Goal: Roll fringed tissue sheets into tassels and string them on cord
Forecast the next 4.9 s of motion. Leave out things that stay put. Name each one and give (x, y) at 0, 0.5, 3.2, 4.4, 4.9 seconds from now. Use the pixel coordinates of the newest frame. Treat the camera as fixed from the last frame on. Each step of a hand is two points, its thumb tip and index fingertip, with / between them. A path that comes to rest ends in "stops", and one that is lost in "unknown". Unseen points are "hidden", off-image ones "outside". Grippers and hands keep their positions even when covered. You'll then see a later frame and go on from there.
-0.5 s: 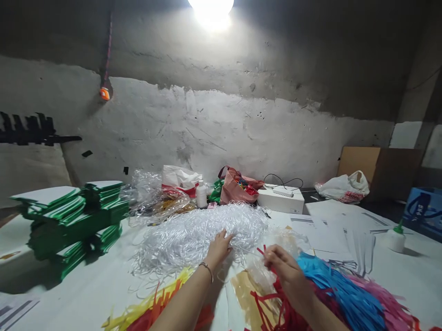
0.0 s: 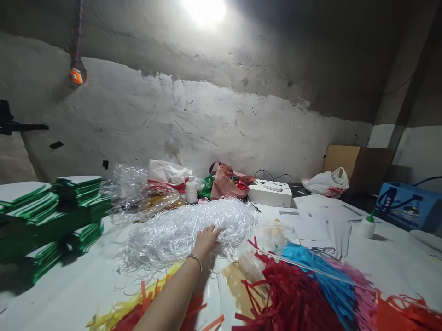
white cord: (275, 263) (305, 278) outside hidden hidden
pile of red, blue and pink tassels: (304, 292) (304, 292) (304, 292) (320, 299) (338, 284)
left hand: (219, 240)/(219, 231) (221, 233)/(220, 226) outside unknown

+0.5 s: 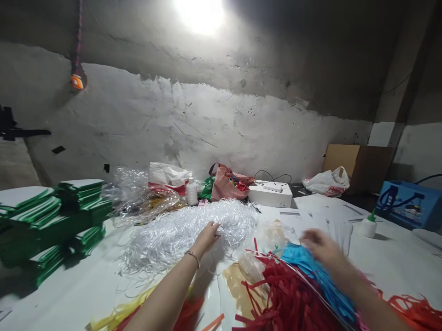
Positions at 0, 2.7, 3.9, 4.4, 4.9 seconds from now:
white cord: (304, 279) outside hidden hidden outside
pile of red, blue and pink tassels: (300, 292) (300, 292) (319, 300) (336, 285) (337, 308)
left hand: (221, 235)/(220, 228) outside unknown
right hand: (276, 235)/(275, 232) (302, 308)/(308, 328) outside/(291, 328) (333, 319)/(325, 317) outside

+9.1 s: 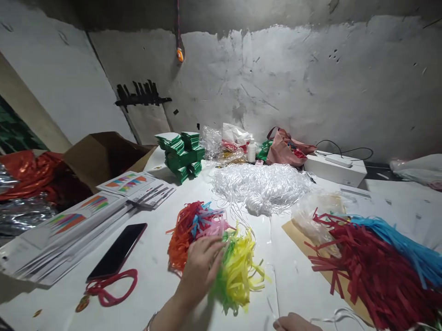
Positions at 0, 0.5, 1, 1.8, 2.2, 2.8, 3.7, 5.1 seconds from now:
white cord: hidden hidden (348, 325) (356, 326) (366, 324) (361, 321) stops
green tissue tassel: (222, 274) (222, 283) (225, 276) (261, 298) outside outside outside outside
left hand: (221, 252)/(228, 246) (235, 233)/(234, 226) (235, 242)/(225, 247) (246, 293)/(252, 301) (296, 313)/(293, 323) (295, 315)/(293, 326) unknown

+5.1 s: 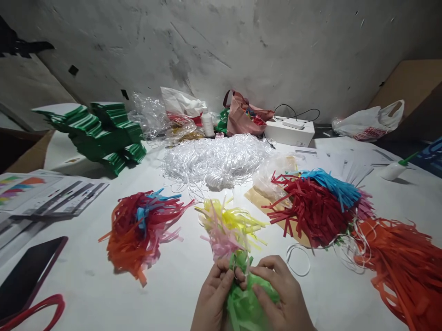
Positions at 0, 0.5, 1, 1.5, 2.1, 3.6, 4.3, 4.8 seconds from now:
white cord: (297, 258) (297, 258) (298, 258) (298, 259) (305, 256) (294, 246) (287, 248) (285, 257)
green tissue tassel: (247, 299) (248, 300) (249, 303) (248, 306) (268, 288) (274, 319) stops
yellow tissue tassel: (239, 226) (239, 226) (239, 226) (239, 226) (239, 226) (259, 296) (259, 299) (253, 298)
left hand: (235, 271)/(233, 272) (239, 279)/(239, 283) (240, 290)/(244, 294) (247, 283)/(247, 293) (244, 262)/(249, 250) (252, 275)/(253, 266) (253, 281)/(248, 283) (252, 288)/(248, 287)
right hand: (256, 286)/(248, 273) (252, 278)/(247, 285) (250, 289)/(252, 293) (248, 293)/(249, 292) (256, 255)/(248, 263) (267, 267)/(264, 272) (261, 271)/(257, 268) (254, 273)/(251, 275)

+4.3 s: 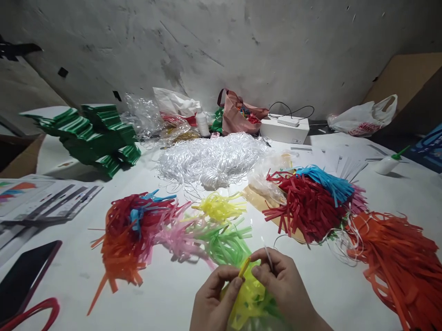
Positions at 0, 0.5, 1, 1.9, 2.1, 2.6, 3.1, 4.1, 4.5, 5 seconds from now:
white cord: (278, 245) (276, 253) (278, 254) (279, 260) (278, 260) (277, 263) (255, 252) (235, 256) (267, 254) (257, 261)
green tissue tassel: (266, 320) (266, 320) (266, 320) (266, 320) (266, 320) (265, 275) (298, 260) (295, 254) stops
yellow tissue tassel: (249, 296) (242, 295) (240, 290) (242, 283) (239, 284) (243, 296) (326, 264) (323, 258) stops
pink tissue tassel: (180, 239) (180, 239) (180, 239) (180, 239) (180, 239) (180, 239) (180, 239) (176, 250) (213, 279) (224, 289)
left hand: (243, 278)/(240, 280) (243, 285)/(240, 284) (244, 285)/(241, 290) (237, 284)/(231, 280) (238, 288)/(235, 288) (225, 279)/(224, 295) unknown
right hand: (251, 268)/(249, 265) (244, 271)/(243, 273) (247, 284)/(246, 278) (237, 289)/(251, 311) (233, 292)/(246, 295) (240, 291)/(245, 301) (326, 243)/(321, 237) (226, 256)/(225, 264) (209, 273)/(217, 281) (228, 283)/(229, 286)

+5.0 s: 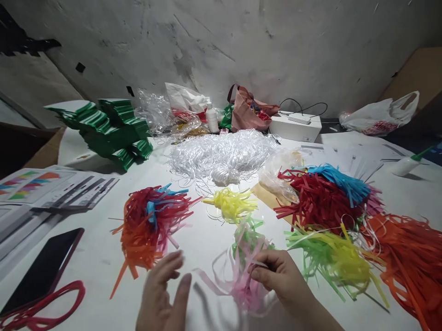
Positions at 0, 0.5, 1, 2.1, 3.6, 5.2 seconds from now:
white cord: (276, 256) (274, 270) (273, 268) (275, 263) (229, 256) hidden
pink tissue tassel: (245, 280) (260, 293) (261, 294) (258, 297) (281, 282) hidden
bunch of orange, red and blue tassels: (148, 223) (148, 223) (148, 223) (148, 223) (148, 223) (139, 227)
left hand: (195, 273)/(190, 260) (253, 288)/(255, 303) (253, 286)/(253, 303) (254, 289)/(259, 292) (200, 256)/(199, 261) (114, 186)/(116, 187)
right hand: (249, 275)/(249, 278) (254, 284)/(252, 284) (256, 280)/(253, 284) (260, 281)/(256, 283) (303, 260)/(300, 267) unknown

